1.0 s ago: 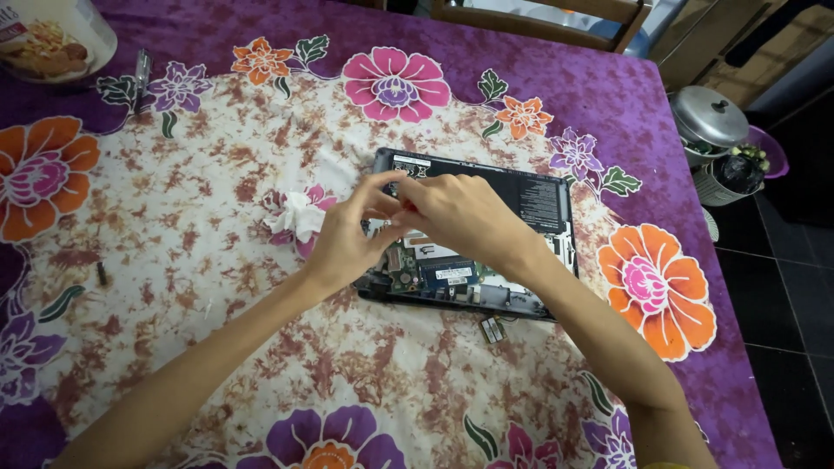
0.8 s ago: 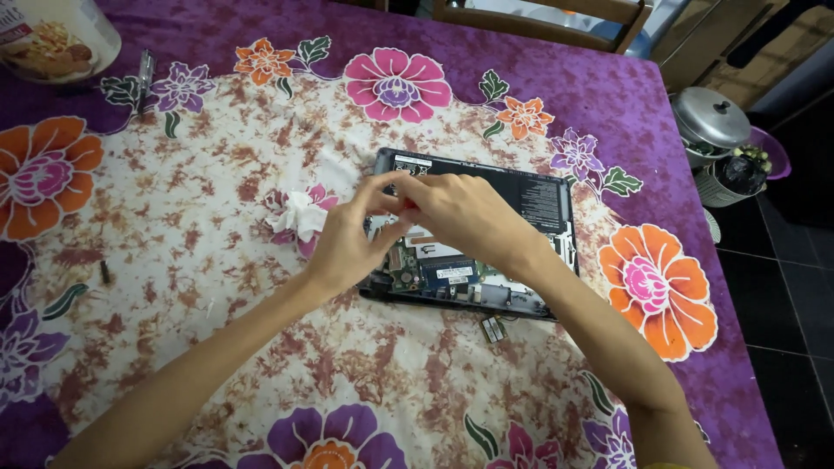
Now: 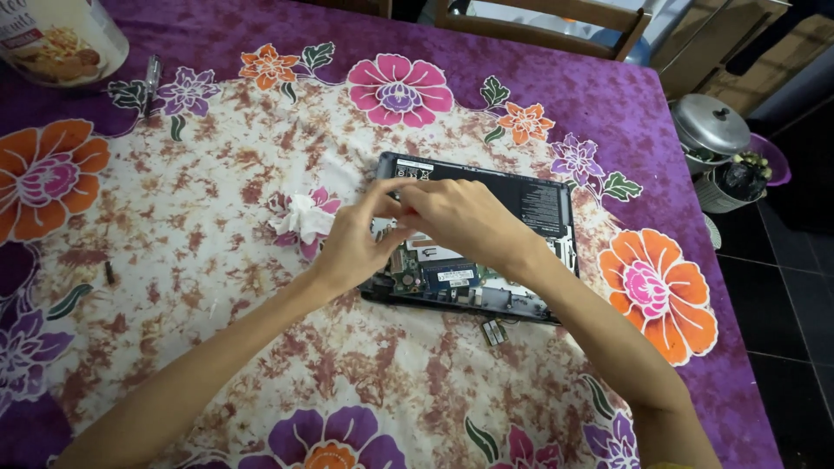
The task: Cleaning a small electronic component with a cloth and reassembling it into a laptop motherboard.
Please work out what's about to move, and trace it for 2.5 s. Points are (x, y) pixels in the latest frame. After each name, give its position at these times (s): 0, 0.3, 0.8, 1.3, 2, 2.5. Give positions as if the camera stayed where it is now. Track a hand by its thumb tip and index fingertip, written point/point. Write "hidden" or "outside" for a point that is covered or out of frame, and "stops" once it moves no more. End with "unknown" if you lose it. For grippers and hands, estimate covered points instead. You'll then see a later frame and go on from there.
small red-handled screwdriver: (408, 211) (410, 210) (450, 224) (501, 245) (510, 234) (509, 229)
left hand: (414, 233)/(415, 186) (415, 229)/(413, 188) (408, 223)/(421, 212) (451, 253)/(466, 250) (471, 230)/(476, 231) (462, 214)/(468, 214)
right hand: (405, 222)/(409, 214) (407, 218)/(407, 209) (458, 228)/(450, 222) (500, 250)/(488, 238) (505, 241)/(496, 224) (512, 246)/(505, 230)

